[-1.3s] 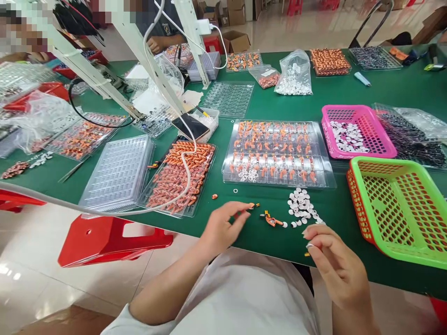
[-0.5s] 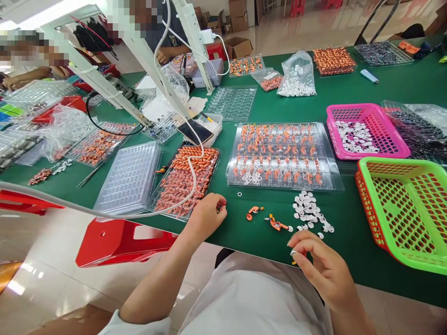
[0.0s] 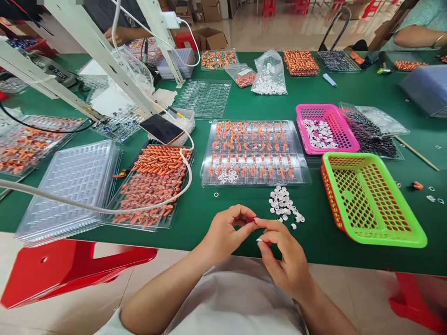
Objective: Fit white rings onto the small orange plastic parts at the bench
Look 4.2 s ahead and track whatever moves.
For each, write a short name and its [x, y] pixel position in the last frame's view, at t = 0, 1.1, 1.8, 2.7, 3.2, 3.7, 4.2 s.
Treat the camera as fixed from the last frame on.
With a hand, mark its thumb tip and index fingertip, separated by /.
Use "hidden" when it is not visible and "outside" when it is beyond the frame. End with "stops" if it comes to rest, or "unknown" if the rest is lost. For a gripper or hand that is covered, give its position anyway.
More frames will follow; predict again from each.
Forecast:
orange plastic body with yellow-tipped ribbon: hidden [269, 236] [267, 235] [270, 232] [278, 235] stops
left hand: [257, 224]/[255, 221] [264, 240]/[264, 233] [265, 240]/[266, 232] [268, 239]/[266, 229] [265, 237]/[267, 229] [263, 236]/[269, 231] [261, 235]/[268, 231]
right hand: [265, 246]/[260, 246] [275, 237]/[270, 240] [270, 234]/[269, 239] [272, 229]/[271, 235] [270, 232]/[271, 238] [270, 233]/[271, 239] [267, 230]/[269, 236]

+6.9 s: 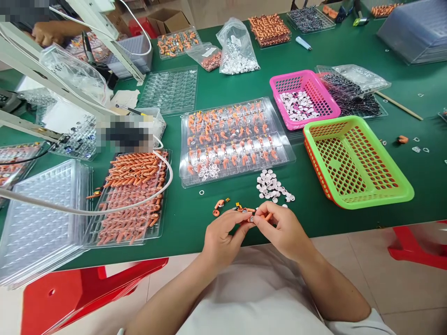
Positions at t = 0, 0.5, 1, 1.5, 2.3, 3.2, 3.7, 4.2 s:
orange plastic body with yellow-tipped ribbon: [265, 218] [265, 218] [260, 220] [255, 219] [256, 224] [257, 223] [254, 226] [250, 241]
left hand: [249, 222]/[254, 217] [249, 223]/[254, 219] [249, 226]/[252, 221] [247, 228]/[251, 223] [248, 231]/[253, 232] [253, 222]/[257, 219] [251, 228]/[255, 220] [249, 243]/[251, 238]
right hand: [255, 217]/[257, 224] [255, 218]/[258, 226] [254, 222]/[254, 225] [250, 223]/[249, 225] [256, 217]/[257, 217] [260, 222]/[257, 219] [258, 223]/[254, 226] [254, 238]/[253, 246]

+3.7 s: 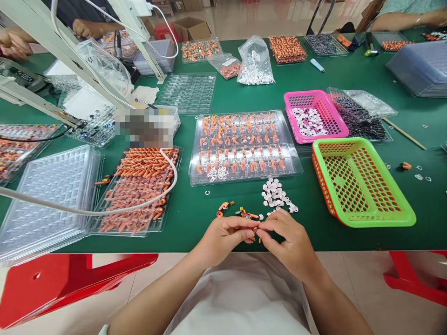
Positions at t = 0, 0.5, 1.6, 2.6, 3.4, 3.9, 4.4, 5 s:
orange plastic body with yellow-tipped ribbon: [258, 232] [253, 246] [257, 228] [261, 230] [257, 233] [253, 227] [258, 226] [260, 223]
left hand: [256, 233]/[260, 226] [253, 248]/[255, 243] [251, 225]/[253, 221] [259, 231]/[255, 228] [259, 244]/[263, 232] [260, 233]/[258, 227] [258, 232]/[259, 225] [261, 229]/[261, 221]
right hand: [262, 229]/[258, 232] [257, 244]/[255, 252] [256, 234]/[253, 225] [263, 233]/[259, 226] [264, 229]/[266, 227] [263, 237]/[263, 226] [270, 228]/[262, 224] [267, 231]/[261, 230]

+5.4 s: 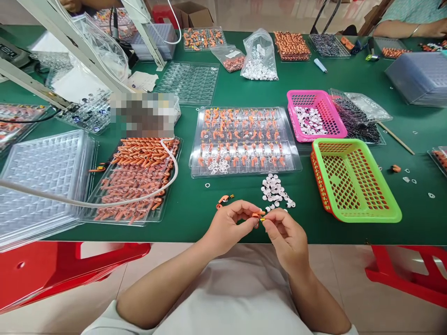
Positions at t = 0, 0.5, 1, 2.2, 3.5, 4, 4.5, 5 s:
right hand: [267, 222]/[264, 224] [267, 225]/[263, 225] [267, 224]/[263, 225] [263, 223]/[261, 223] [264, 219]/[265, 223] [265, 229]/[257, 222] [266, 225]/[265, 220] [267, 219]/[268, 214]

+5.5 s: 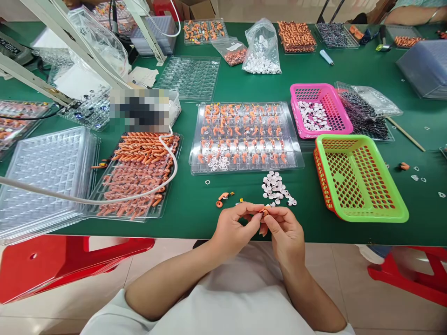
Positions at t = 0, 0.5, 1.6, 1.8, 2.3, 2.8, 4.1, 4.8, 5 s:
small round orange plastic cap: [265, 212] [264, 212] [264, 225] [264, 227] [266, 227] [266, 226] [263, 226] [262, 229] [262, 231]
orange plastic body with yellow-tipped ribbon: [264, 215] [264, 215] [263, 229] [263, 231] [264, 229] [265, 229] [261, 230] stops
left hand: [261, 215]/[266, 212] [259, 215]/[266, 210] [261, 229]/[265, 227] [260, 231]/[266, 230] [260, 232]/[268, 230] [262, 231]/[268, 229] [253, 228]/[267, 226] [250, 230]/[263, 230] [250, 231]/[262, 231]
right hand: [268, 217]/[268, 213] [265, 221]/[266, 215] [267, 229]/[264, 221] [267, 230]/[266, 223] [267, 230]/[267, 223] [268, 230]/[267, 224] [265, 232]/[262, 224] [263, 236]/[264, 226] [263, 238]/[264, 228]

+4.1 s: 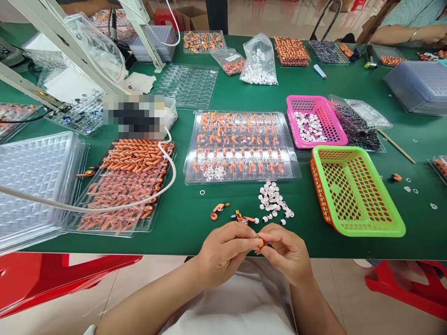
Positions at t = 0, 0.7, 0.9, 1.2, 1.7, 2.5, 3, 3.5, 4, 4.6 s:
small round orange plastic cap: [260, 243] [259, 246] [259, 248] [258, 246] [258, 243] [260, 236] [261, 231] hidden hidden [259, 231]
orange plastic body with yellow-tipped ribbon: [258, 247] [258, 249] [258, 250] [257, 249] [258, 245] [260, 237] [263, 232] [258, 230] stops
left hand: [250, 245]/[265, 244] [246, 247]/[260, 248] [247, 248]/[259, 249] [247, 247]/[259, 247] [245, 247]/[263, 246] [249, 241]/[265, 239] [256, 233]/[258, 225] [261, 230]/[260, 227] [260, 228]/[257, 224] [262, 239]/[250, 222]
right hand: [263, 249]/[259, 240] [260, 253]/[261, 243] [260, 255]/[261, 246] [260, 253]/[259, 244] [259, 249]/[258, 245] [259, 243]/[258, 236] [265, 239]/[261, 230] [264, 238]/[255, 228] [266, 237]/[255, 230] [264, 238]/[262, 229]

